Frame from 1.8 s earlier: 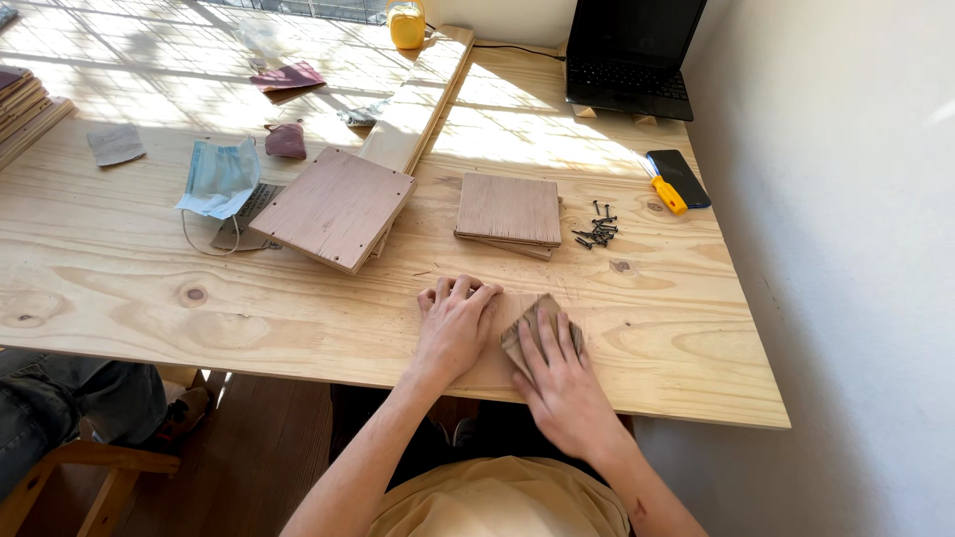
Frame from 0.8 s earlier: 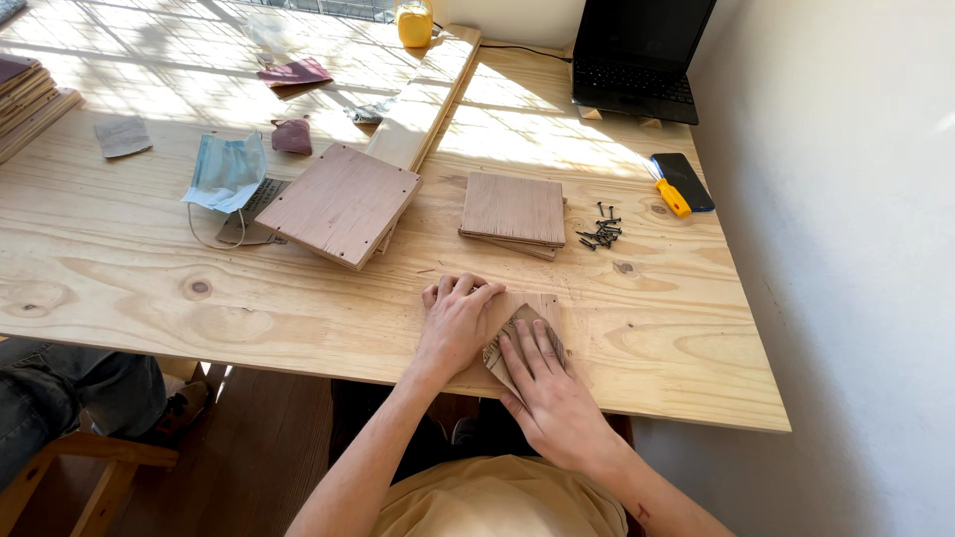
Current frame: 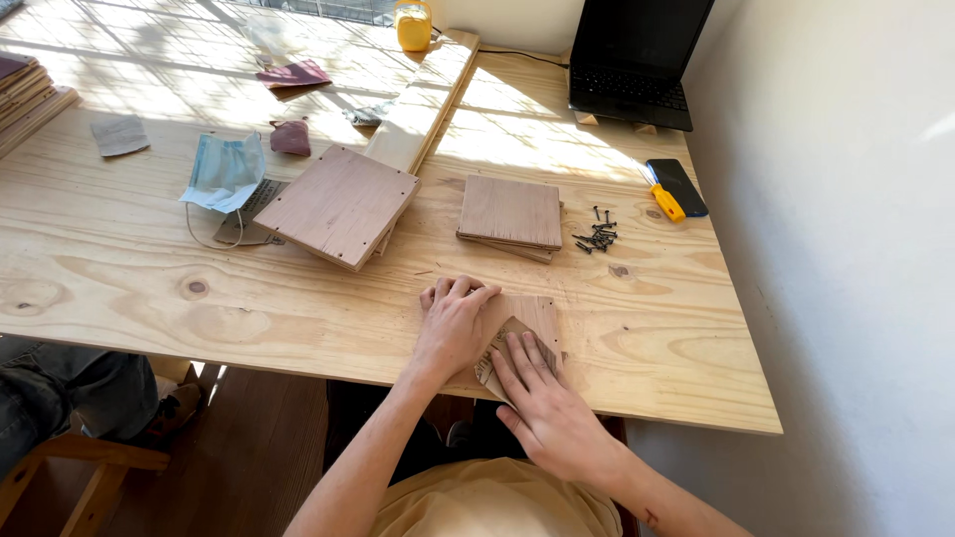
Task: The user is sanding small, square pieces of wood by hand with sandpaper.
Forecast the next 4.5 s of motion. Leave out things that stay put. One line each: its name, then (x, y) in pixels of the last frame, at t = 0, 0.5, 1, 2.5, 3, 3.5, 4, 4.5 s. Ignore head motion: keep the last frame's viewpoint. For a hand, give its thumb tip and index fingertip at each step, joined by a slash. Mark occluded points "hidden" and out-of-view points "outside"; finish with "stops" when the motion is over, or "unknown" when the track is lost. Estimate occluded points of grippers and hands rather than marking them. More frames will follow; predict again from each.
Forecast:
folded brown sandpaper with print: (516, 359) (534, 365) (534, 348) (515, 325) (540, 317) (512, 334) (536, 314) (522, 318)
left hand: (481, 309)/(501, 296) (471, 308)/(498, 292) (470, 315)/(493, 297) (459, 330)/(493, 298) (455, 330)/(491, 296) (473, 321)/(493, 297) (465, 330)/(492, 304) (466, 327)/(492, 303)
right hand: (497, 402)/(496, 348) (508, 403)/(512, 349) (507, 382)/(517, 333) (497, 359)/(499, 311) (510, 346)/(513, 303) (489, 369)/(490, 322) (504, 347)/(507, 308) (494, 349)/(497, 309)

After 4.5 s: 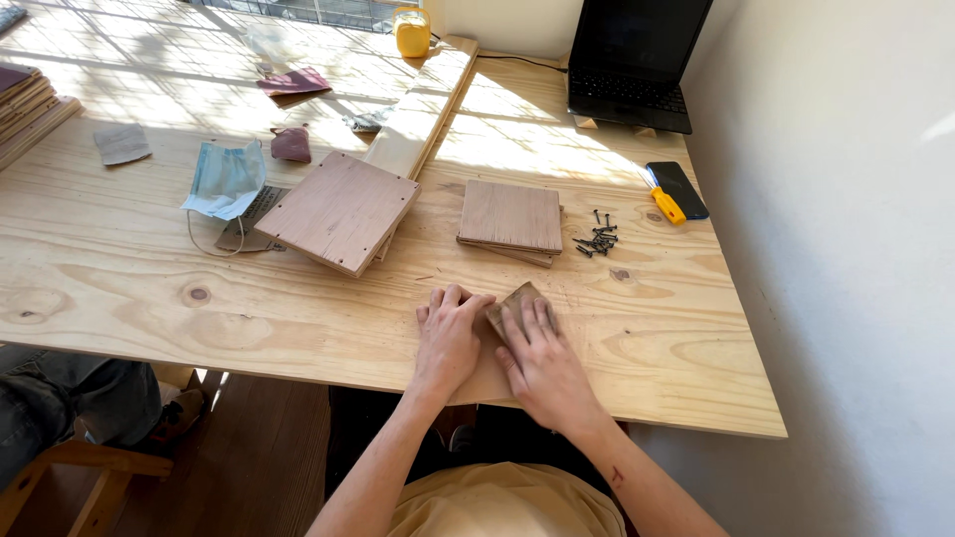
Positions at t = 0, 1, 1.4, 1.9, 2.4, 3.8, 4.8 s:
folded brown sandpaper with print: (522, 319) (537, 302) (537, 302) (533, 307) (511, 319) (542, 317) (536, 317)
right hand: (495, 351)/(497, 310) (502, 329)/(514, 291) (500, 330)/(515, 288) (498, 339)/(515, 295) (484, 353)/(502, 309) (515, 348)/(498, 315) (510, 354)/(496, 320)

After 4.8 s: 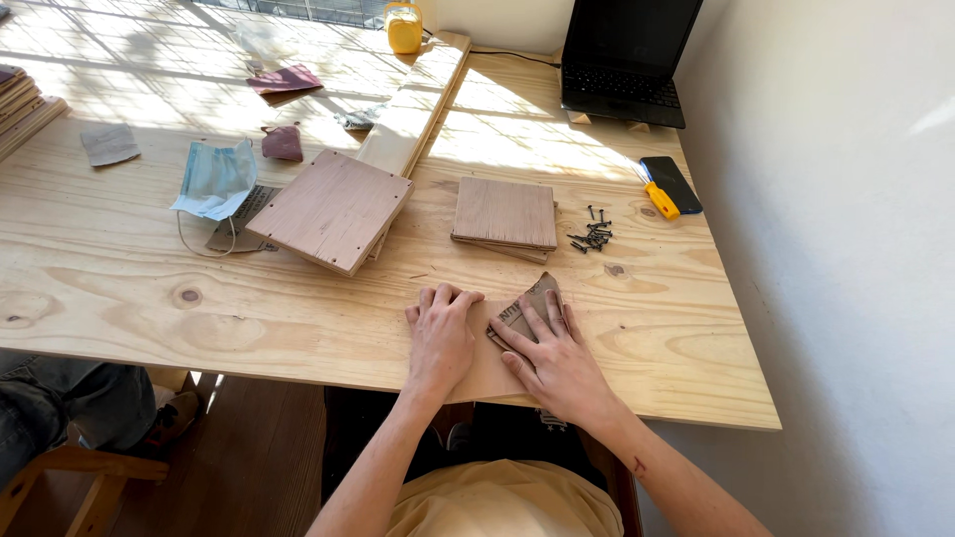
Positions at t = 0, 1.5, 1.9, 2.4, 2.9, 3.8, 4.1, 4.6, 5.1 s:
square plywood piece with corner holes: (489, 349) (491, 349) (492, 349) (491, 349) (493, 349) (478, 326) (479, 327) (491, 324) (490, 326)
folded brown sandpaper with print: (530, 316) (572, 301) (574, 298) (551, 309) (603, 293) (634, 324) (581, 327) (572, 347) (567, 347)
left hand: (458, 322)/(482, 303) (457, 323)/(483, 303) (456, 323)/(483, 304) (456, 323)/(482, 304) (480, 323)/(485, 303) (496, 398)/(528, 354) (507, 315)/(489, 277) (520, 309)/(517, 276) (516, 309)/(516, 277)
right hand: (504, 353)/(490, 320) (543, 330)/(532, 303) (546, 325)/(539, 298) (528, 333)/(518, 308) (570, 312)/(567, 290) (604, 337)/(600, 308) (556, 360)/(553, 319) (540, 381)/(534, 337) (535, 371)/(527, 332)

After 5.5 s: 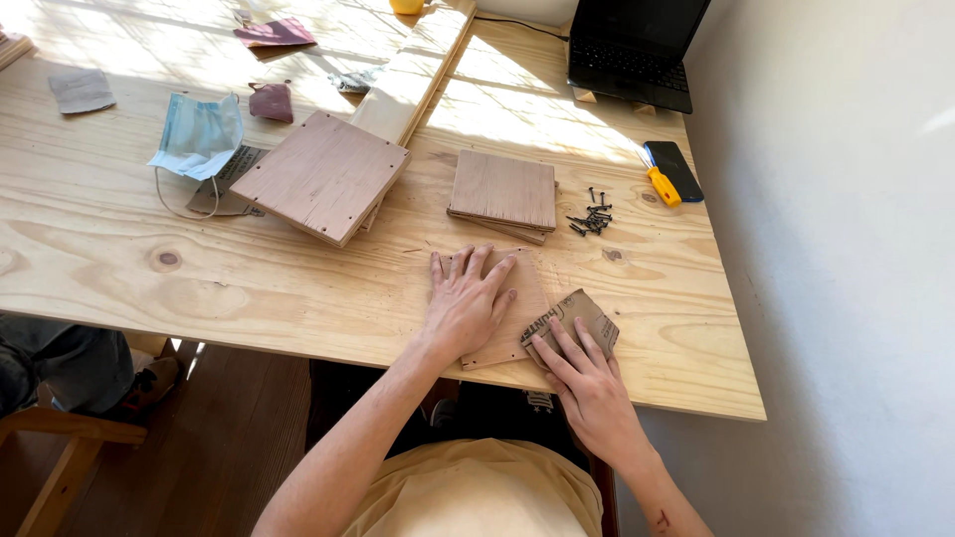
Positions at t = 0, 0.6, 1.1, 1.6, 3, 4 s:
square plywood piece with corner holes: (486, 306) (487, 306) (487, 306) (487, 306) (487, 305) (505, 322)
folded brown sandpaper with print: (571, 331) (571, 313) (566, 311) (570, 316) (568, 321) (577, 292)
right hand: (549, 378)/(532, 336) (547, 360)/(533, 322) (534, 360)/(526, 320) (533, 359)/(530, 322) (532, 344)/(530, 311) (536, 311)/(542, 284)

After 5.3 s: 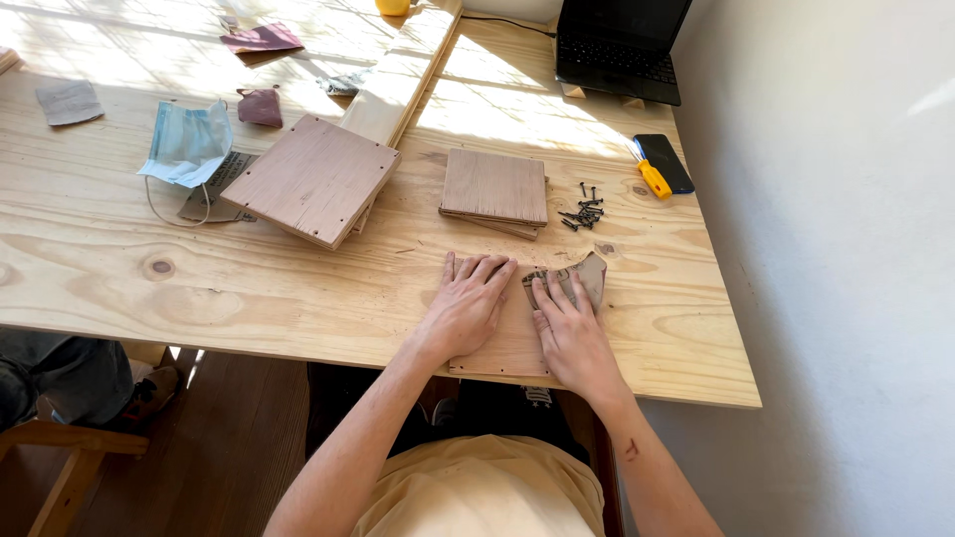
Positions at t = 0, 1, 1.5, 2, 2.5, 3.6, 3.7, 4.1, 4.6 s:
square plywood piece with corner holes: (498, 318) (493, 319) (482, 308) (478, 299) (480, 302) (480, 305) (482, 316) (495, 335) (491, 305)
folded brown sandpaper with print: (567, 291) (560, 335) (559, 314) (573, 333) (560, 319) (572, 340) (611, 346) (585, 345) (557, 315)
left hand: (501, 295)/(513, 263) (498, 295)/(513, 264) (489, 286)/(493, 253) (487, 282)/(500, 258) (488, 284)/(502, 260) (484, 283)/(497, 255) (487, 292)/(489, 262) (511, 383)/(527, 296) (496, 289)/(492, 263)
right hand: (534, 319)/(535, 284) (527, 388)/(521, 345) (525, 356)/(522, 318) (542, 366)/(525, 331) (532, 352)/(520, 318) (544, 382)/(534, 343) (578, 379)/(572, 339) (556, 380)/(553, 337) (524, 349)/(521, 313)

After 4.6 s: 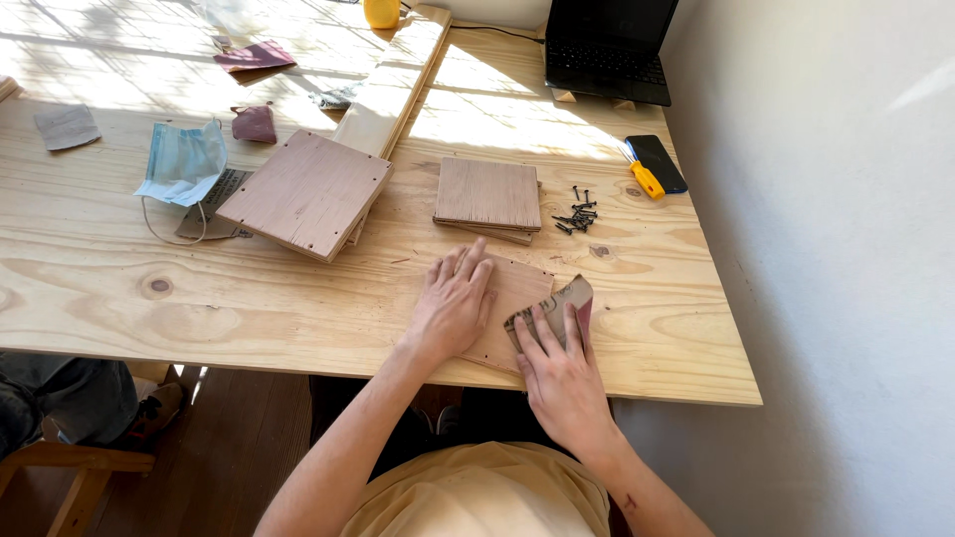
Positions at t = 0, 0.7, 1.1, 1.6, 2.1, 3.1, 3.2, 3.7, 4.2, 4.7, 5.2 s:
square plywood piece with corner holes: (486, 310) (483, 334) (478, 331) (478, 324) (480, 327) (483, 326) (480, 323) (480, 311) (483, 315) (461, 306) (473, 312)
folded brown sandpaper with print: (552, 318) (542, 296) (553, 343) (555, 337) (560, 332) (563, 346) (555, 331) (568, 282) (572, 284) (558, 292) (567, 292)
left hand: (491, 294)/(487, 268) (481, 293)/(488, 273) (479, 287)/(478, 268) (476, 286)/(478, 268) (478, 288)/(478, 268) (479, 297)/(485, 265) (482, 296)/(488, 265) (475, 391)/(485, 275) (487, 354)/(480, 283) (491, 364)/(416, 306) (497, 364)/(487, 257)
right hand: (521, 353)/(517, 317) (512, 323)/(509, 291) (519, 366)/(520, 325) (525, 357)/(526, 324) (529, 351)/(530, 318) (534, 381)/(529, 337) (526, 362)/(523, 323) (541, 307)/(529, 275) (555, 309)/(543, 278) (540, 313)/(527, 284) (550, 309)/(536, 281)

